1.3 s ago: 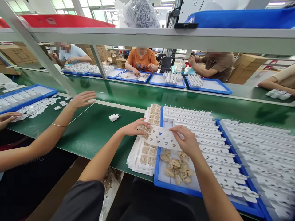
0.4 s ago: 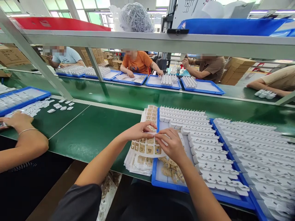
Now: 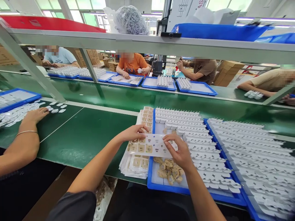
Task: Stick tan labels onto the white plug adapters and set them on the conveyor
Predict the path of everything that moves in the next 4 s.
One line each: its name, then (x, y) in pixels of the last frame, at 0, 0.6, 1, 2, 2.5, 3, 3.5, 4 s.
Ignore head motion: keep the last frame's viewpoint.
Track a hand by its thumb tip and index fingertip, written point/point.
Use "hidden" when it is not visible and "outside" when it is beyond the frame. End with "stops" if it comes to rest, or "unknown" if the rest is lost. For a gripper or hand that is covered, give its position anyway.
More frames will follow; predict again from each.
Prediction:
white plug adapter: hidden (166, 125) (165, 134) (156, 140) (157, 141) (157, 140) (156, 140) (155, 138)
tan label: (164, 140) (160, 151) (159, 153) (160, 141) (158, 141) (158, 140) (157, 140) (155, 138)
left hand: (147, 137)/(148, 132) (169, 127)/(171, 124) (163, 131)/(160, 129) (160, 144)/(160, 135) (161, 145)/(161, 136) (161, 145)/(161, 136) (161, 144)/(161, 136) (157, 141)/(157, 133)
right hand: (165, 142)/(163, 142) (164, 148)/(161, 150) (164, 149)/(163, 152) (163, 139)/(164, 138) (162, 138)/(162, 138) (162, 137)/(162, 138) (160, 138)/(161, 138) (155, 140)/(157, 132)

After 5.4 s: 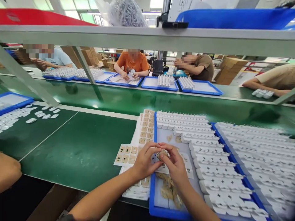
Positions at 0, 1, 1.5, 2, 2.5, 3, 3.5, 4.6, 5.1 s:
left hand: (163, 160)/(163, 150) (161, 160)/(162, 152) (164, 165)/(161, 150) (165, 165)/(164, 152) (165, 164)/(165, 153) (165, 165)/(164, 153) (165, 165)/(164, 153) (161, 159)/(162, 148) (162, 159)/(164, 153)
right hand: (161, 153)/(161, 148) (157, 159)/(159, 150) (165, 154)/(159, 147) (168, 154)/(165, 154) (165, 153)/(163, 151) (166, 152)/(164, 152) (166, 153)/(164, 153) (167, 156)/(162, 156) (166, 153)/(163, 152)

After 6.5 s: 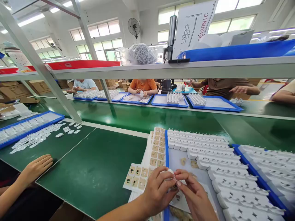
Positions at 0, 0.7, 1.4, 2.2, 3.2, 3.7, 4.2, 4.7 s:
white backing strip with tan labels: (162, 187) (162, 187) (162, 187) (164, 186) (162, 187) (160, 194) (164, 188) (158, 183)
white plug adapter: (172, 181) (176, 188) (176, 182) (146, 147) (107, 158) (107, 158) hidden hidden
tan label: hidden hidden hidden hidden hidden (163, 195) outside outside
left hand: (176, 187)/(177, 182) (180, 194)/(177, 180) (176, 190)/(177, 176) (146, 150)/(141, 140) (158, 191)/(156, 178) (162, 195)/(161, 181) (167, 179)/(169, 167) outside
right hand: (179, 182)/(177, 181) (179, 179)/(176, 179) (181, 180)/(176, 179) (184, 175)/(180, 169) (183, 175)/(181, 175) (168, 201)/(164, 203) outside outside

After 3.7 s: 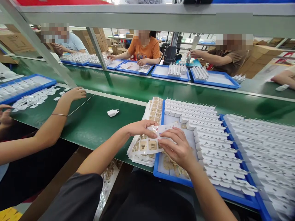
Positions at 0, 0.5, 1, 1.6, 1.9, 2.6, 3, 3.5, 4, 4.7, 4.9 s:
white plug adapter: hidden hidden (215, 177) (186, 165) (170, 161) (169, 160) (169, 159) (169, 159) (170, 159) stops
tan label: (159, 139) (183, 190) (200, 207) (186, 197) (170, 184) (172, 164) (171, 162) stops
left hand: (158, 138)/(158, 132) (162, 133)/(164, 126) (214, 181)/(217, 179) (179, 174)/(176, 153) (168, 170)/(167, 156) (168, 169)/(170, 155) (168, 169)/(170, 154) (169, 168)/(171, 155) (168, 168)/(170, 155) (168, 166)/(168, 156) (169, 166)/(170, 158)
right hand: (163, 142)/(159, 143) (189, 193)/(188, 194) (210, 213)/(209, 214) (194, 195)/(193, 195) (175, 179)/(175, 180) (177, 160)/(177, 160) (176, 159)/(177, 159) (176, 159)/(177, 158) (174, 159)/(175, 158) (174, 156)/(167, 150) (170, 159)/(168, 151)

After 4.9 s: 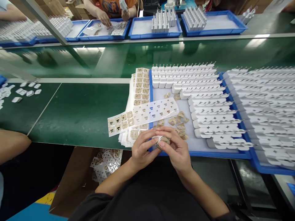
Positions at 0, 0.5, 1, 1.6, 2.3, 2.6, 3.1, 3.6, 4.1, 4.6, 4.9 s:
white backing strip with tan labels: (143, 114) (143, 114) (143, 114) (143, 114) (143, 114) (144, 114) (143, 116) (145, 118) (149, 110) (147, 112) (147, 112)
white plug adapter: (161, 142) (161, 143) (163, 144) (159, 139) (83, 102) (81, 102) (81, 102) hidden hidden hidden hidden
tan label: hidden hidden hidden hidden hidden hidden hidden (136, 120) (153, 132) (163, 158) (161, 164)
left hand: (162, 146)/(160, 140) (163, 146)/(162, 144) (163, 147)/(163, 144) (159, 145)/(156, 134) (87, 103)/(77, 99) (118, 107)/(117, 104) (125, 112)/(123, 113) (129, 114)/(129, 112) (129, 108)/(131, 108) (196, 136)/(205, 125) (201, 139)/(211, 133)
right hand: (161, 141)/(157, 133) (164, 140)/(159, 135) (164, 140)/(159, 139) (169, 149)/(167, 150) (159, 124)/(154, 117) (153, 122)/(147, 118) (144, 119)/(139, 117) (137, 117)/(132, 118) (158, 133)/(156, 135) (164, 155)/(164, 156) (166, 161)/(166, 163)

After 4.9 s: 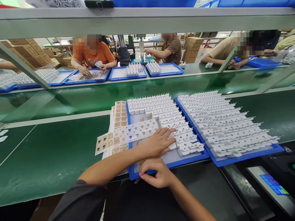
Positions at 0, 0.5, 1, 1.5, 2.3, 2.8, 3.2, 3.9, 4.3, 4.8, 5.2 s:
white plug adapter: (172, 144) (157, 141) (135, 156) (140, 151) (132, 155) (131, 156) (132, 156) (131, 155) (134, 156) stops
tan label: (138, 180) (140, 177) (139, 181) (137, 161) (134, 156) (133, 157) (133, 157) (132, 156) (133, 159) stops
left hand: (170, 149)/(174, 142) (155, 146)/(157, 135) (134, 162)/(141, 150) (137, 150)/(142, 146) (137, 163)/(135, 147) (137, 162)/(135, 147) (137, 162)/(135, 147) (136, 160)/(130, 151) (138, 159)/(133, 152) stops
right hand: (142, 175)/(142, 179) (145, 172)/(144, 175) (141, 172)/(142, 173) (146, 150)/(147, 150) (139, 150)/(139, 151) (138, 152)/(138, 152) (136, 152)/(136, 152) (134, 153)/(132, 151) (135, 151)/(136, 152) stops

